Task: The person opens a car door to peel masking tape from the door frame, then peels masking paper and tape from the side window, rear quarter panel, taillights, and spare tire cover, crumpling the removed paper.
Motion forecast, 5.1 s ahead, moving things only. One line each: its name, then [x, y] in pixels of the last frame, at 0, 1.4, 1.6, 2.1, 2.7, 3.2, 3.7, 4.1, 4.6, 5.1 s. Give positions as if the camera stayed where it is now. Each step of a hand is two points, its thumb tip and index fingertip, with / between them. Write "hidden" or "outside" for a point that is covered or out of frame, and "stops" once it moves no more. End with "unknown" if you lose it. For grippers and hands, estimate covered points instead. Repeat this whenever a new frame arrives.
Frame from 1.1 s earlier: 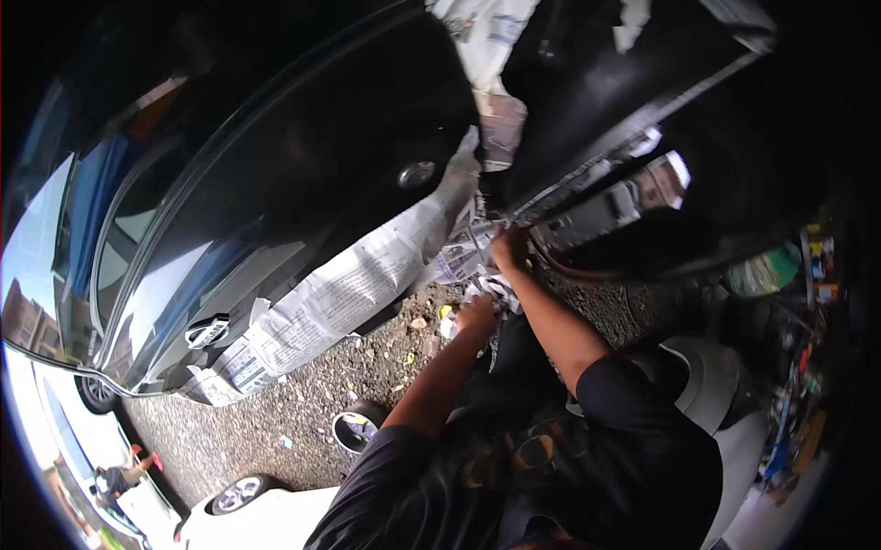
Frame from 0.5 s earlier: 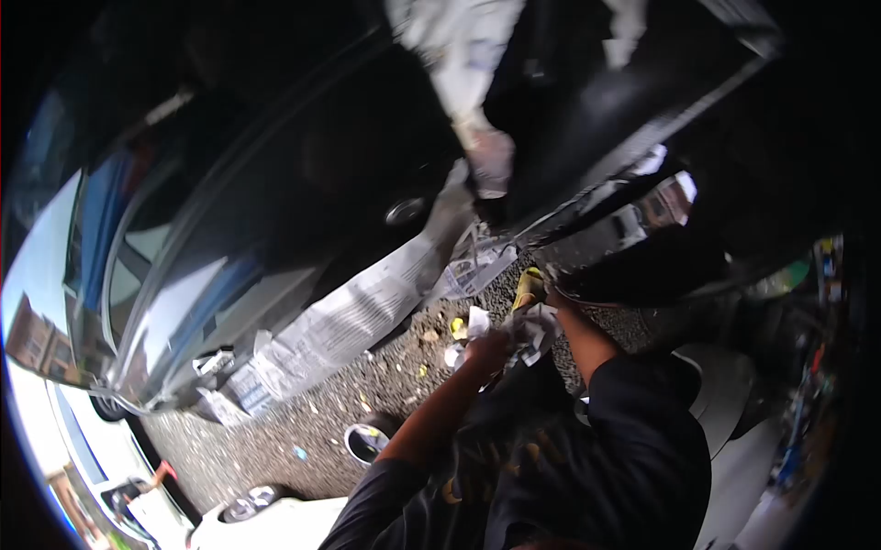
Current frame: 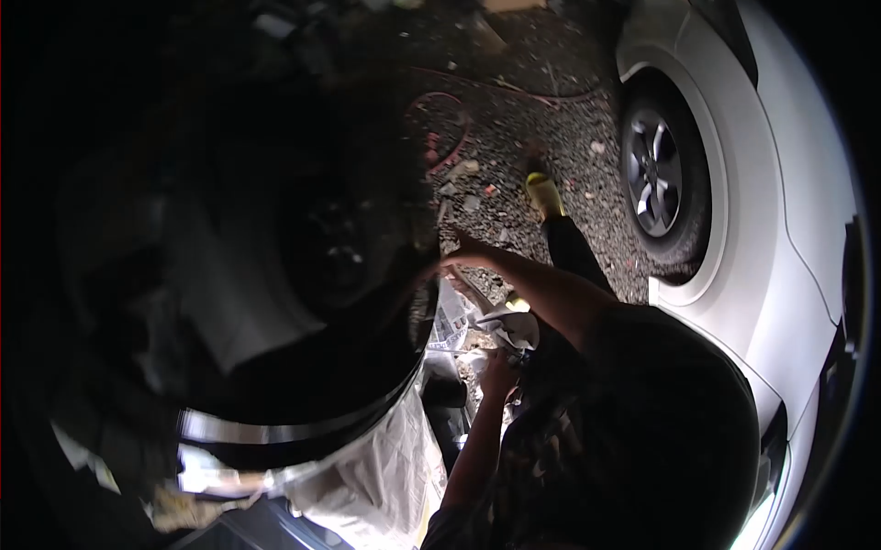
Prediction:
crumpled newspaper wad: [501, 338] [573, 281] [566, 284] [521, 321] [516, 313] [507, 346] [534, 434] [559, 462] [481, 483] [369, 471]
left hand: [520, 366]/[507, 353] [574, 221]/[569, 218] [564, 269]/[557, 260] [519, 390]/[510, 370] [509, 484]/[500, 463] [512, 501]/[508, 477] [518, 541]/[517, 539] outside/[523, 544] [519, 546]/[523, 541] outside/[482, 546]
right hand: [447, 255]/[448, 242] [590, 240]/[589, 238] [582, 241]/[584, 239] [522, 400]/[503, 379] [498, 419]/[492, 415] [480, 474]/[480, 471] [506, 532]/[508, 526] outside/[519, 545] outside/[446, 543] [369, 535]/[363, 528]

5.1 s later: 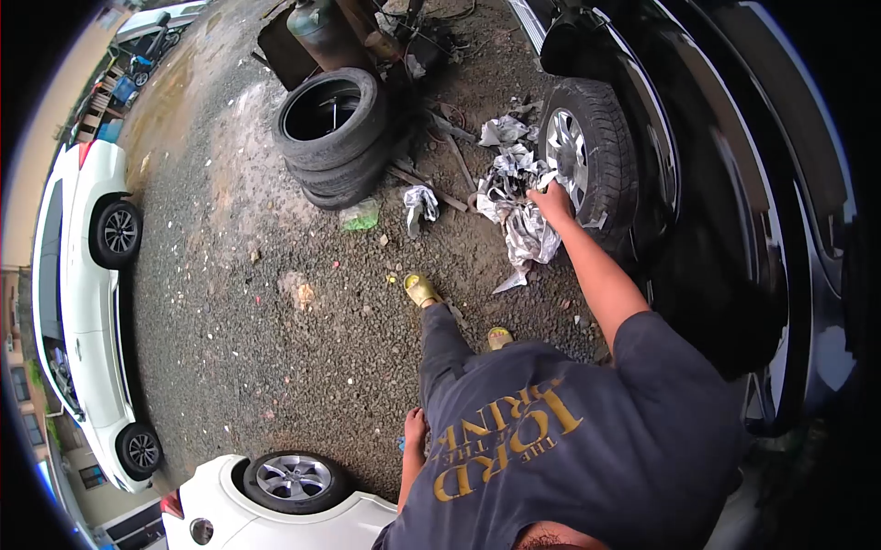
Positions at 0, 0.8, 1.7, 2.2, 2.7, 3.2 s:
crumpled newspaper wad: [515, 188] [533, 194] stops
left hand: [422, 408]/[421, 406] [472, 208]/[480, 203] [540, 159]/[550, 148] [539, 137]/[537, 138] [561, 146]/[563, 146] [575, 135]/[581, 137]
right hand: [529, 193]/[544, 189] [473, 178]/[491, 163] [663, 315]/[658, 307] [482, 372]/[488, 388] [410, 360]/[413, 365] [439, 363]/[443, 369]

